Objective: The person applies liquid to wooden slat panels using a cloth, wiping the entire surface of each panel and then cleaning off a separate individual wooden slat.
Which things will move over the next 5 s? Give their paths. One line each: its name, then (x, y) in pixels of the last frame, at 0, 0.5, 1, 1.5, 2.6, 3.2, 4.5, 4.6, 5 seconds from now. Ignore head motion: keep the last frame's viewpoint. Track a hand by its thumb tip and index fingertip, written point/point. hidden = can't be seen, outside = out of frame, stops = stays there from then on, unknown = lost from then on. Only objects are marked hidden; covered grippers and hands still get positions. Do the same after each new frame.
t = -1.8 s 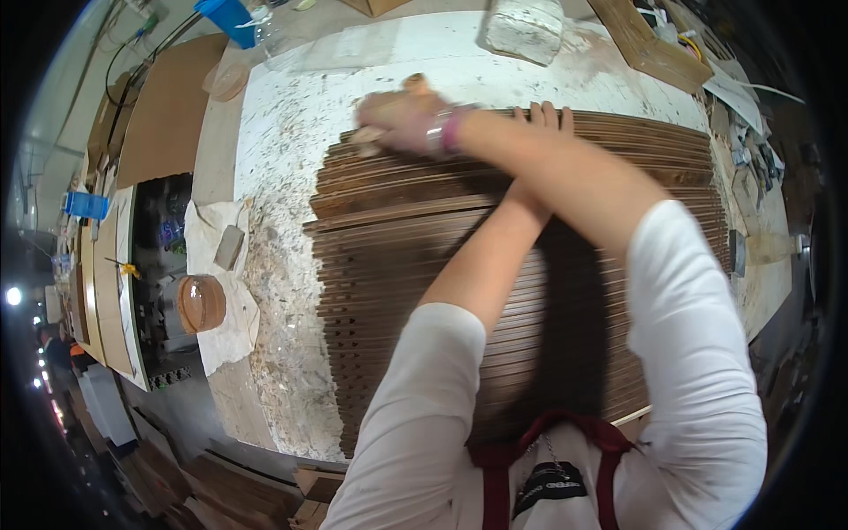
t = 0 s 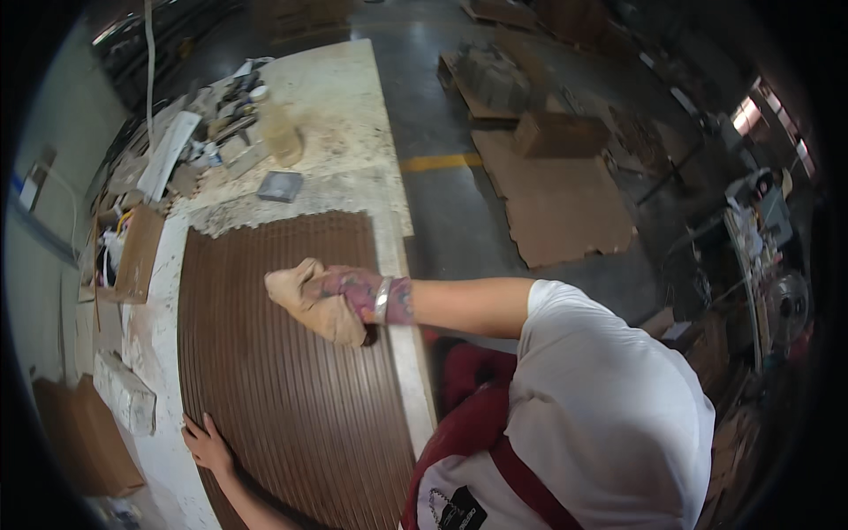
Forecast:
tan wiping cloth: (315, 305) (298, 308) (357, 164) (387, 156) (372, 169) (370, 169) (299, 170) (223, 233) (183, 299)
clear bottle of yellowish liquid: (278, 130) (278, 130) (278, 130) (266, 137) (323, 164) (300, 178) (279, 124) stops
left hand: (207, 411)/(185, 410) (255, 317)/(248, 311) (265, 176)/(259, 181) (277, 141)/(248, 143) (288, 181)/(308, 149) (291, 200)/(302, 159) (189, 445)/(170, 452) (197, 457)/(177, 465) (200, 445)/(191, 453)
right hand: (305, 293)/(295, 293) (288, 284)/(267, 266) (373, 139)/(343, 161) (401, 140)/(385, 148) (382, 138)/(358, 152) (382, 139)/(358, 146) (308, 131)/(292, 151) (225, 205)/(218, 217) (185, 305)/(195, 308)

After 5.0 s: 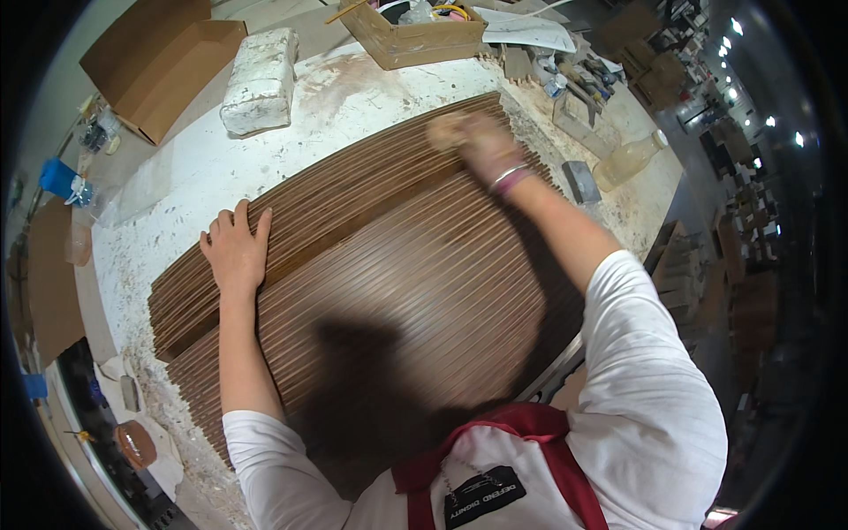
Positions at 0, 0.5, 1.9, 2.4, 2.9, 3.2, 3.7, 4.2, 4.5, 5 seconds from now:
tan wiping cloth: (448, 132) (461, 125) (419, 132) (362, 148) (354, 137) (415, 105) (373, 136) (343, 142) (501, 91) (531, 87)
bunch of brown wooden slats: (325, 205) (324, 202) (323, 207) (317, 203) (318, 202) (320, 202) (322, 203) (312, 199) (333, 186) (332, 186)
left hand: (267, 213)/(244, 202) (263, 214)/(241, 205) (263, 216)/(246, 215) (257, 206)/(245, 215) (256, 208)/(245, 216) (251, 214)/(240, 222) (255, 209)/(243, 220) (251, 212)/(241, 218) stops
right hand: (445, 139)/(442, 150) (459, 128)/(456, 131) (406, 135)/(405, 137) (362, 153)/(352, 161) (362, 140)/(365, 139) (401, 111)/(404, 115) (372, 138)/(367, 146) (372, 138)/(362, 140) (494, 97)/(497, 96) (515, 87)/(519, 85)

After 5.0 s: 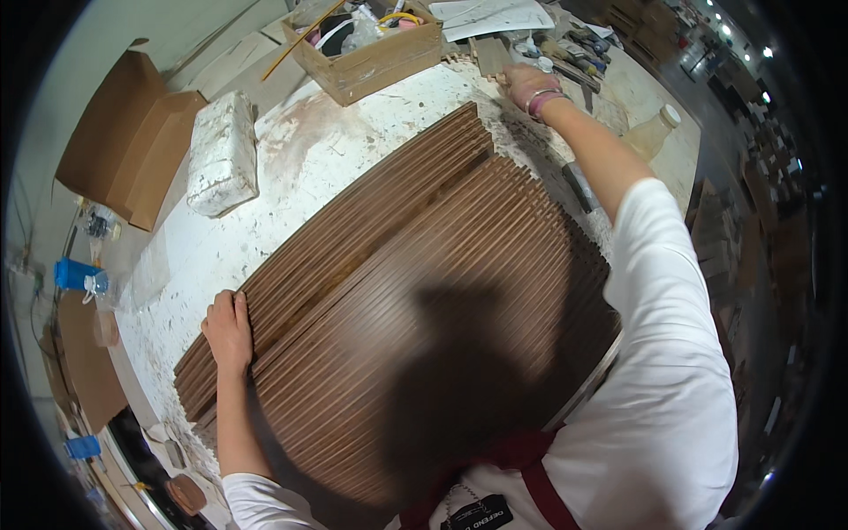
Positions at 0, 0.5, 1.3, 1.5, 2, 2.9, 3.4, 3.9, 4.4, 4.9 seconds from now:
tan wiping cloth: (510, 79) (416, 125) (303, 218) (303, 217) (216, 316) (205, 356) (180, 385) (169, 381) (168, 364) (175, 388)
bunch of brown wooden slats: (325, 236) (309, 263) (266, 302) (255, 317) (259, 309) (263, 308) (253, 314) stops
left hand: (237, 296)/(234, 301) (241, 295)/(236, 303) (235, 301)/(232, 300) (187, 354)/(188, 344) (184, 360)/(189, 354) (178, 373)/(174, 359) (183, 374)/(176, 375) (166, 370)/(164, 365) (175, 360)/(172, 356) (159, 387)/(158, 383)
right hand: (491, 86)/(497, 81) (417, 127)/(418, 127) (303, 224)/(307, 212) (305, 224)/(306, 211) (215, 326)/(219, 317) (283, 269)/(274, 233) stops

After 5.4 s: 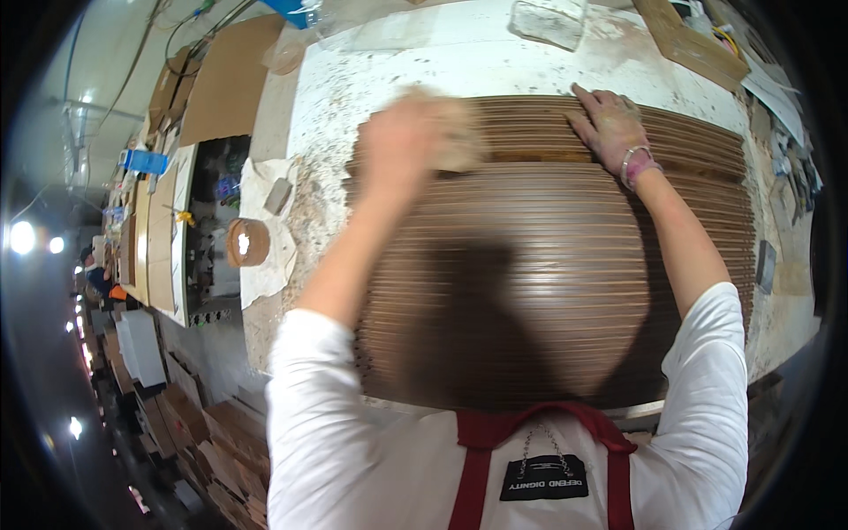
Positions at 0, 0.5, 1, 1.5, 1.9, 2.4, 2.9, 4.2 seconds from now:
tan wiping cloth: (450, 132) (394, 129) (377, 103) (513, 125) (516, 130) (486, 159) (404, 113) (369, 119)
bunch of brown wooden slats: (543, 127) (543, 126) (546, 130) (550, 125) (550, 125) (530, 109) (535, 110) (522, 114)
left hand: (437, 137)/(435, 124) (391, 127)/(391, 117) (378, 120)/(373, 116) (486, 132)/(487, 116) (514, 136)/(492, 90) (496, 185)/(496, 159) (397, 119)/(394, 110) (378, 114)/(374, 112)
right hand: (574, 116)/(580, 90) (573, 116)/(579, 87) (575, 124)/(583, 92) (532, 135)/(540, 90) (536, 122)/(511, 107) (542, 96)/(545, 100) (543, 101)/(550, 103) (534, 100)/(545, 103)

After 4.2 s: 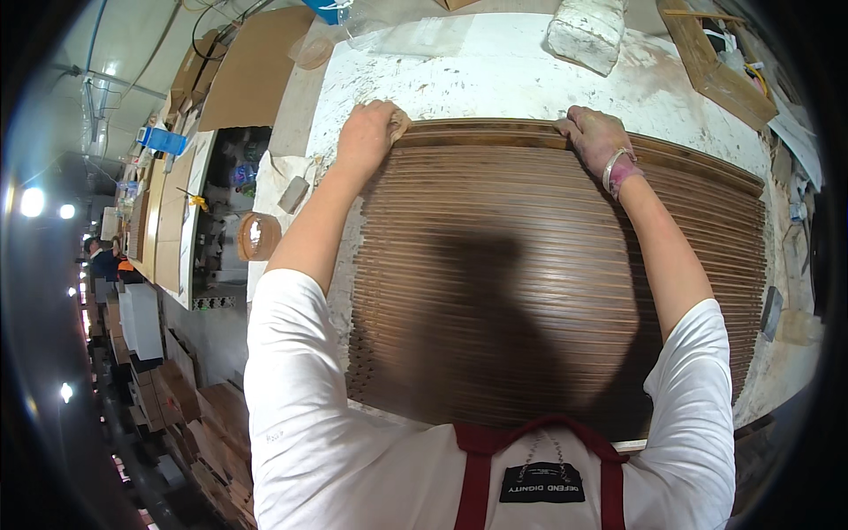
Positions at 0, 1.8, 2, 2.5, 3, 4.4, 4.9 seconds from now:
tan wiping cloth: (396, 125) (697, 167) (718, 171) (615, 149) (505, 88) (444, 124) (437, 121)
bunch of brown wooden slats: (550, 134) (581, 150) (581, 150) (581, 150) (581, 150) (580, 149) (575, 143)
left hand: (405, 121)/(402, 119) (456, 146)/(446, 122) (480, 149)/(469, 120) (540, 155)/(537, 123) (521, 96)/(508, 79) (419, 113)/(414, 99) (432, 121)/(431, 111)
right hand: (564, 123)/(575, 128) (664, 139)/(660, 147) (716, 154)/(706, 147) (613, 133)/(611, 126) (644, 150)/(648, 138) (641, 155)/(646, 153) (640, 143)/(646, 151)

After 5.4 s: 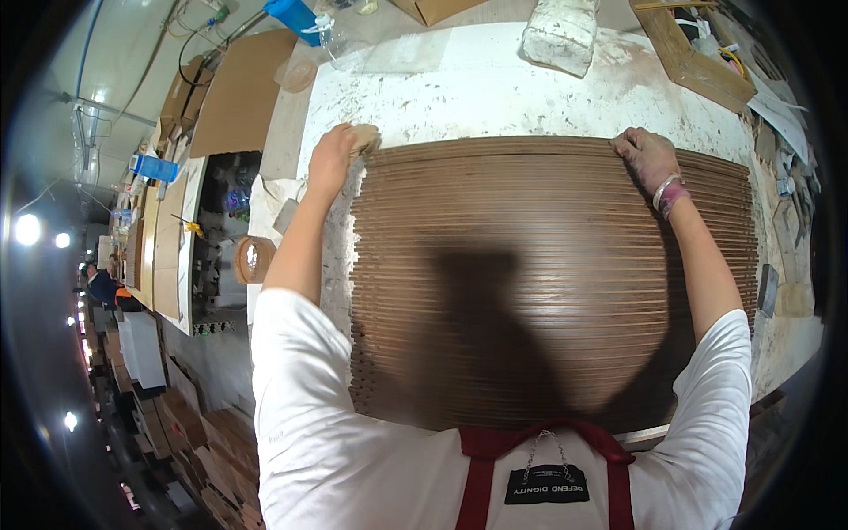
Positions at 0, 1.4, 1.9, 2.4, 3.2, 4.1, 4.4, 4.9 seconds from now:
tan wiping cloth: (363, 136) (770, 377) (766, 384) (754, 377) (808, 266) (766, 380) (759, 384) (772, 380)
clear bottle of yellowish liquid: (795, 298) (795, 298) (795, 298) (795, 298) (801, 300) (803, 346) (799, 342) (810, 308)
right hand: (617, 140)/(623, 146) (794, 366)/(797, 325) (779, 406)/(773, 391) (765, 385)/(760, 359) (795, 288)/(803, 273) (779, 389)/(779, 368) (772, 391)/(774, 372) (774, 408)/(777, 383)

